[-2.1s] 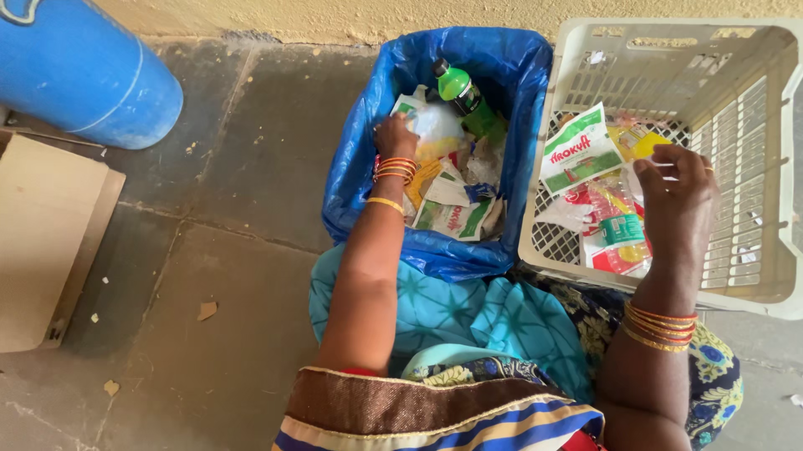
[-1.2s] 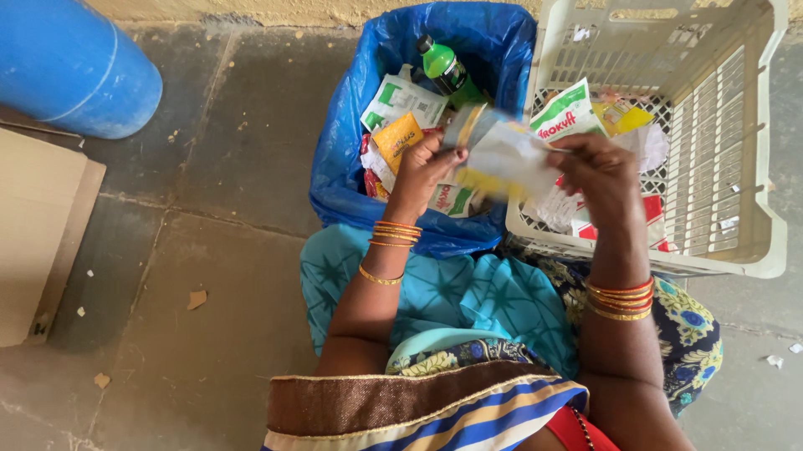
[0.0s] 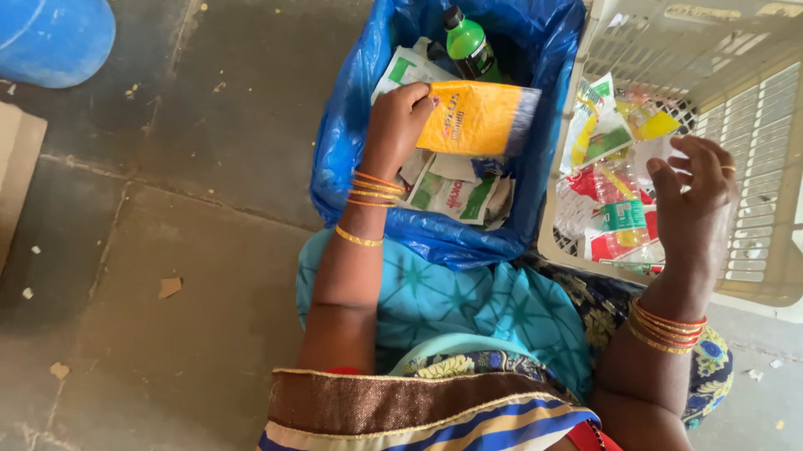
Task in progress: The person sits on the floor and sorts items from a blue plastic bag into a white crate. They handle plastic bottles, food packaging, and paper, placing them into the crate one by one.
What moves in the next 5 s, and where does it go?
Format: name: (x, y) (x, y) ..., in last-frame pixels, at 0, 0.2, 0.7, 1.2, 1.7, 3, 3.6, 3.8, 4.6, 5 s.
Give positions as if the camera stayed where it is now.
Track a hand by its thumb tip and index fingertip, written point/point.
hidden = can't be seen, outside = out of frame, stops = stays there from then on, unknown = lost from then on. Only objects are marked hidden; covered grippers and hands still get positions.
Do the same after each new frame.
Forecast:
orange packet: (477, 119) (498, 128) (591, 130) (673, 135) (544, 156) stops
red Gippi snack packet: hidden hidden hidden (437, 116) (456, 128) (439, 99) (403, 86) (419, 88) (484, 108) (508, 127)
white and green Arokya milk pouch: (453, 194) (453, 194) (453, 194) (453, 194) (453, 194) (501, 145) (474, 120) (485, 131) (546, 170) (539, 206)
white and green Arokya milk pouch: (408, 74) (408, 74) (408, 74) (408, 74) (419, 113) hidden hidden hidden hidden hidden
left hand: (435, 97)/(430, 100) (465, 121)/(475, 109) (433, 104)/(439, 87) (409, 128)/(399, 115) (448, 160)/(423, 103) (429, 143)/(434, 118) (409, 130)/(401, 121) (421, 137)/(415, 126) (476, 156)/(476, 148) (491, 173)/(492, 155)
right hand: (658, 173)/(674, 152) (632, 173)/(646, 149) (685, 164)/(688, 154) (779, 171)/(768, 158) (715, 178)/(775, 140) (502, 215)/(502, 174) (602, 176)/(604, 155) (612, 197)/(622, 181) (581, 179)/(587, 166) (557, 180)/(578, 160)

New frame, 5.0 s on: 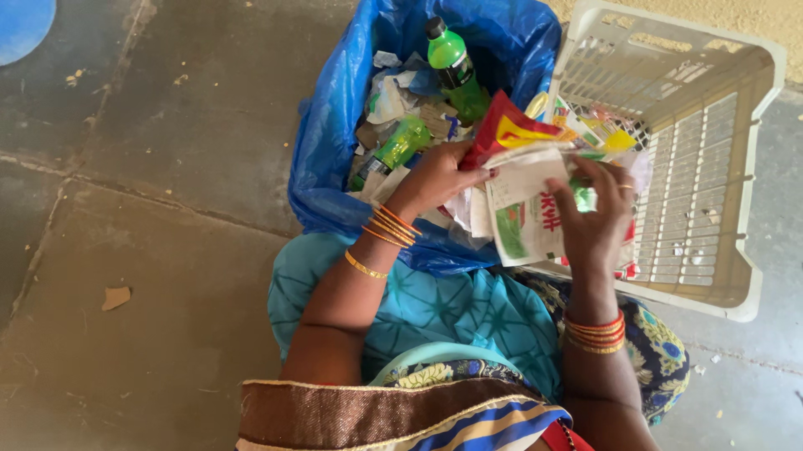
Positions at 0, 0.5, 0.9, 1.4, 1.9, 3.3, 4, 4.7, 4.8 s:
red Gippi snack packet: (512, 129) (486, 110) (477, 104) (483, 101) (477, 104) (478, 105) (513, 135) stops
white and green Arokya milk pouch: (533, 207) (535, 174) (543, 168) (589, 189) (651, 185) (593, 162) stops
white textured paper napkin: hidden hidden hidden (493, 145) (486, 146) (486, 146) (492, 211) (504, 191) (502, 191)
small brown cardboard scrap: hidden hidden hidden (472, 137) (460, 140) (457, 138) (540, 147) (644, 158) (608, 168)
left hand: (493, 173)/(493, 155) (478, 155)/(475, 145) (478, 148)/(475, 140) (468, 143)/(473, 130) (461, 141)/(461, 120) (462, 136)/(458, 130) (502, 182)/(494, 173) (493, 160)/(481, 175) (494, 159)/(485, 172)
right hand: (556, 183)/(576, 165) (635, 193)/(639, 186) (607, 187)/(627, 162) (647, 187)/(637, 181) (694, 213)/(680, 192) (612, 188)/(641, 166) (494, 195)/(516, 162) (661, 188)/(679, 169) (658, 187)/(678, 168)

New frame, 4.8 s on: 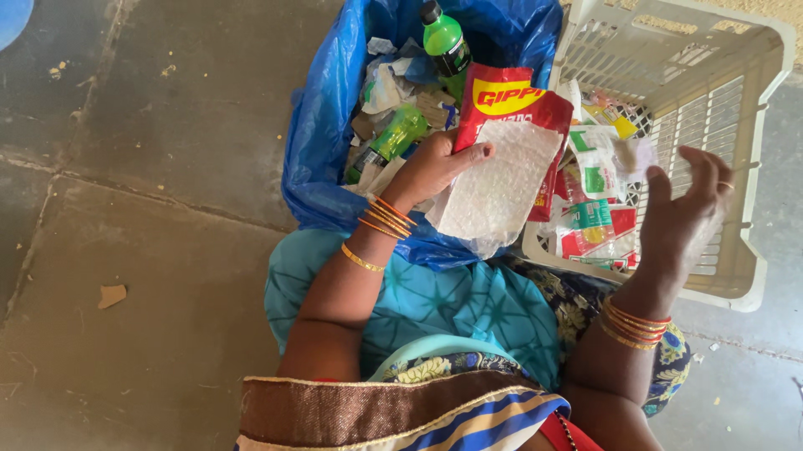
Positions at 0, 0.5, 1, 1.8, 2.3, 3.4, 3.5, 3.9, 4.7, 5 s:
red Gippi snack packet: (512, 119) (510, 122) (460, 100) (459, 96) (422, 78) (458, 98) (441, 84) (480, 118) (484, 117) (453, 89)
white textured paper napkin: (498, 182) (498, 200) (659, 149) (627, 203) (627, 203) hidden hidden hidden hidden hidden
crumpled white paper receipt: hidden hidden (445, 172) (433, 170) (410, 148) (440, 178) (429, 165) (449, 191) (456, 196) (439, 193)
pale yellow plastic scrap: hidden hidden hidden (531, 165) (660, 144) hidden hidden hidden (637, 201) (637, 201)
small orange and white wrapper: hidden hidden hidden hidden hidden (560, 174) (563, 175) (610, 206) hidden hidden
left hand: (489, 149)/(480, 162) (491, 158)/(493, 148) (442, 115)/(446, 111) (444, 117)/(456, 111) (418, 103)/(425, 92) (448, 123)/(457, 114) (432, 111)/(441, 100) (463, 133)/(464, 119) (470, 137)/(467, 120) (451, 126)/(467, 113)
right hand: (660, 175)/(681, 156) (545, 176)/(559, 168) (715, 184)/(709, 159) (540, 181)/(529, 172) (690, 183)/(684, 162) (574, 170)/(574, 158) (580, 170)/(581, 159) (632, 184)/(651, 167) (504, 192)/(505, 176) (453, 226)/(454, 176)

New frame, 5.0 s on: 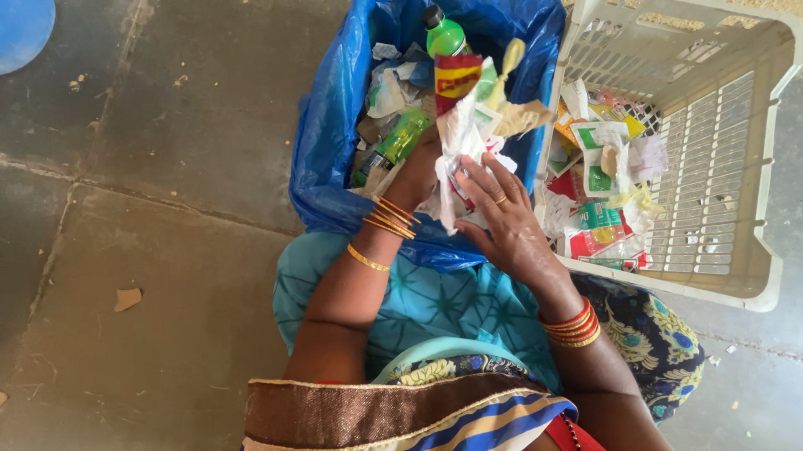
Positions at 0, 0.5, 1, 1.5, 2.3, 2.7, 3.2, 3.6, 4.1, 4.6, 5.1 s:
red Gippi snack packet: (458, 90) (492, 137) (476, 130) (480, 148) (463, 113) (441, 96) (435, 104) (473, 112) (455, 118) (458, 106) (486, 133)
white and green Arokya milk pouch: (484, 100) (495, 102) (506, 105) (517, 131) (493, 103) (464, 80) (451, 161) (503, 158) (510, 139) (495, 137) (516, 171)
crumpled white paper receipt: (445, 194) (438, 219) (437, 204) (430, 214) (439, 198) (441, 180) (411, 182) (444, 210) (441, 215) (432, 198) (425, 223)
small white paper scrap: hidden hidden (502, 199) (485, 223) (508, 198) (544, 187) (626, 149) hidden hidden hidden hidden
left hand: (456, 127)/(472, 114) (487, 193)/(490, 120) (475, 147)/(484, 140) (480, 160)/(491, 155) (469, 131)/(480, 133) (451, 111)/(462, 113) (436, 129)/(440, 115) (483, 157)/(494, 144) (477, 134)/(493, 129) (465, 122)/(483, 118) (486, 133)/(508, 136)
right hand: (458, 227)/(457, 176) (463, 225)/(463, 195) (530, 178)/(555, 135) (525, 181)/(528, 156) (549, 185)/(564, 148) (555, 181)/(553, 168) (646, 161)/(658, 145) (546, 182)/(554, 158) (501, 193)/(504, 180) (632, 165)/(629, 136) (526, 187)/(563, 140)

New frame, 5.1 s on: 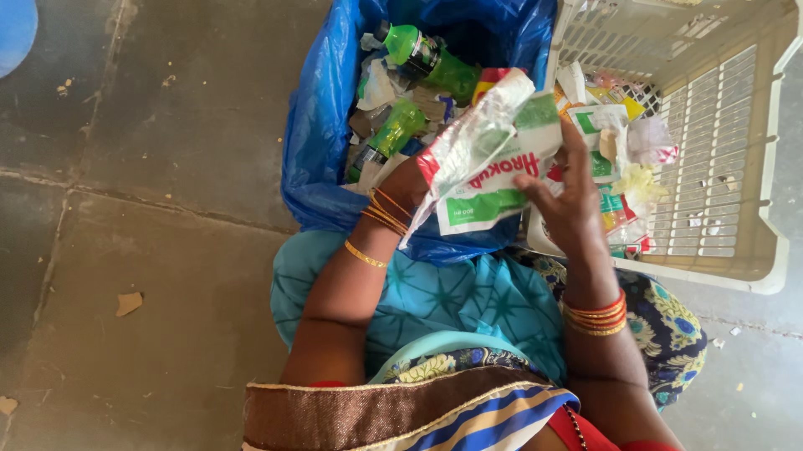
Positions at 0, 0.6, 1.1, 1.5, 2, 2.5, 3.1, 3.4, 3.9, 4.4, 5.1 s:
red Gippi snack packet: (479, 123) (472, 98) (459, 98) (434, 81) (441, 87) (456, 78) (484, 102) (503, 113) (525, 190) (515, 167) (651, 160)
white and green Arokya milk pouch: (502, 169) (559, 142) (549, 144) (704, 117) (649, 147) stops
crumpled white paper receipt: (419, 218) (428, 205) (425, 204) (442, 181) (469, 182) (566, 141) (691, 124) (625, 122) stops
left hand: (479, 123)/(503, 124) (469, 124)/(491, 131) (455, 139)/(483, 115) (434, 104)/(452, 101) (438, 105)/(451, 93) (452, 110)/(448, 95) (469, 126)/(459, 101) (481, 134)/(482, 117) (477, 168)/(477, 170) (458, 136)/(456, 137) (433, 105)/(432, 101)
right hand: (522, 178)/(559, 127) (577, 157)/(588, 131) (585, 153)/(586, 137) (715, 165)/(727, 128) (478, 204)/(491, 181) (585, 157)/(587, 149) (696, 152)/(703, 135) (610, 149)/(651, 118) (586, 189)/(571, 183) (593, 189)/(589, 172) (708, 171)/(702, 152)

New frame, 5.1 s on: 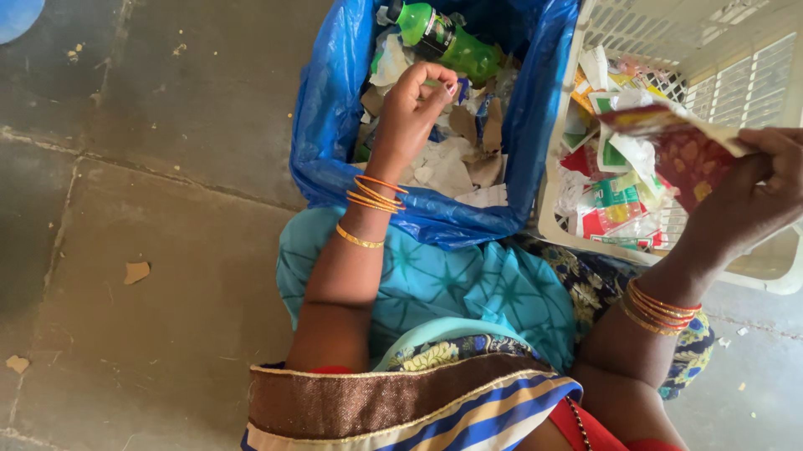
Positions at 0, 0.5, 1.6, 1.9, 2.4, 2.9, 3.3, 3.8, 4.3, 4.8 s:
red Gippi snack packet: (684, 150) (625, 185) stops
bunch of crumpled paper and wrappers: hidden (472, 178) (478, 167) (463, 96) (489, 115) (494, 132) (476, 105) (472, 93) (505, 118) (503, 123)
brown cardboard piece: hidden hidden hidden hidden (538, 125) (536, 157) (616, 142) (664, 143) hidden hidden
left hand: (452, 87)/(451, 84) (494, 179)/(496, 129) (483, 159)/(487, 151) (468, 102)/(463, 82) (487, 123)/(494, 103) (487, 146)/(499, 119) (475, 118)/(478, 87) (473, 98)/(470, 81) (505, 129)/(507, 108) (503, 130)/(502, 103)
right hand: (746, 164)/(741, 143) (726, 160)/(761, 132) (726, 139)/(754, 121) (635, 146)/(656, 119) (549, 162)/(566, 127) (542, 165)/(552, 130) (644, 139)/(649, 129) (695, 139)/(699, 125) (507, 176)/(534, 135) (507, 190)/(541, 126)

